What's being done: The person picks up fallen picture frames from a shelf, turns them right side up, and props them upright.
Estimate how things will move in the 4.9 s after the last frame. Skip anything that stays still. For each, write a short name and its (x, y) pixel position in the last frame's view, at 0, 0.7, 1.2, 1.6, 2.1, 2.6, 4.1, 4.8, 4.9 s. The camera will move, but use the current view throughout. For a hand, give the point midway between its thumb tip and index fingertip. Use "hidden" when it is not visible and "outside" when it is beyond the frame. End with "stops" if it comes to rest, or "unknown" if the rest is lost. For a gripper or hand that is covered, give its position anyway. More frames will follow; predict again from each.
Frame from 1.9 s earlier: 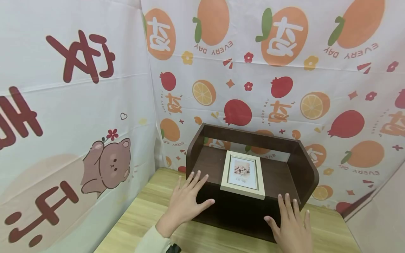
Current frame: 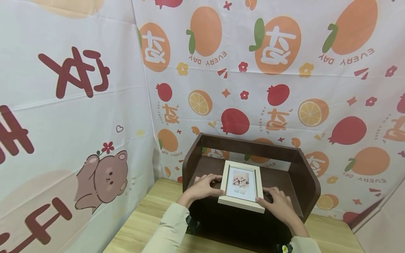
cream picture frame: (241, 185) (242, 179) (244, 175) (247, 170) (249, 167) (250, 168) (252, 171) stops
left hand: (214, 185) (214, 181) (214, 178) (218, 175) (219, 174) (218, 176) (218, 180) (220, 184) (221, 185)
right hand: (249, 194) (251, 191) (252, 188) (255, 184) (257, 182) (258, 185) (259, 185) (259, 181) (259, 181)

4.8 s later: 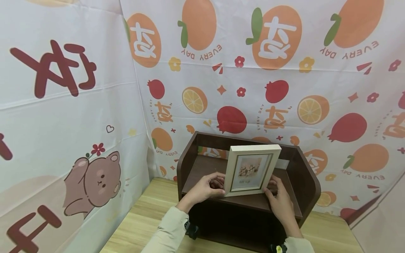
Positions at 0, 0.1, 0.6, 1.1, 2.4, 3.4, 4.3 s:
cream picture frame: (251, 171) (251, 171) (253, 172) (253, 172) (252, 171) (254, 173) (260, 172)
left hand: (217, 185) (217, 186) (220, 189) (219, 187) (220, 189) (224, 193) (236, 197)
right hand: (257, 181) (256, 181) (258, 182) (262, 183) (231, 157) (233, 158) (247, 159)

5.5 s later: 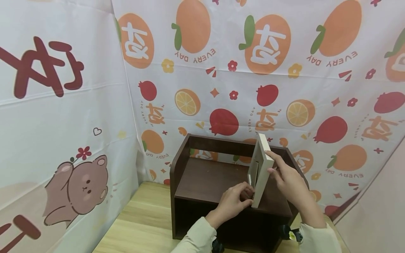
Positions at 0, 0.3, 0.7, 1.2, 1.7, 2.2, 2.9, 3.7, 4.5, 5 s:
cream picture frame: (260, 170) (262, 170) (262, 170) (261, 170) (258, 169) (253, 169) (249, 170) stops
left hand: (245, 198) (246, 198) (245, 196) (237, 191) (228, 187) (220, 187) (218, 188) (218, 184) (216, 179) (217, 177)
right hand: (257, 161) (257, 161) (257, 162) (256, 161) (251, 161) (240, 161) (232, 161) (231, 158) (228, 156) (227, 154)

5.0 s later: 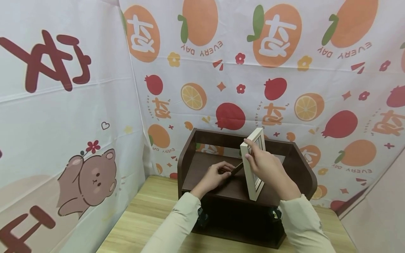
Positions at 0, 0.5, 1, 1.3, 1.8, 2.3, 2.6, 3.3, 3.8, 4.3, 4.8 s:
cream picture frame: (253, 164) (254, 164) (254, 165) (254, 165) (254, 165) (254, 165) (253, 164) (253, 165) (250, 166) (247, 166) (244, 165)
left hand: (223, 171) (224, 173) (239, 182) (241, 182) (242, 183) (240, 182) (237, 181) (229, 180) (221, 178) (217, 175) (214, 172)
right hand: (234, 149) (235, 150) (237, 151) (236, 151) (236, 151) (235, 150) (232, 148) (238, 140) (245, 140) (254, 141) (253, 142)

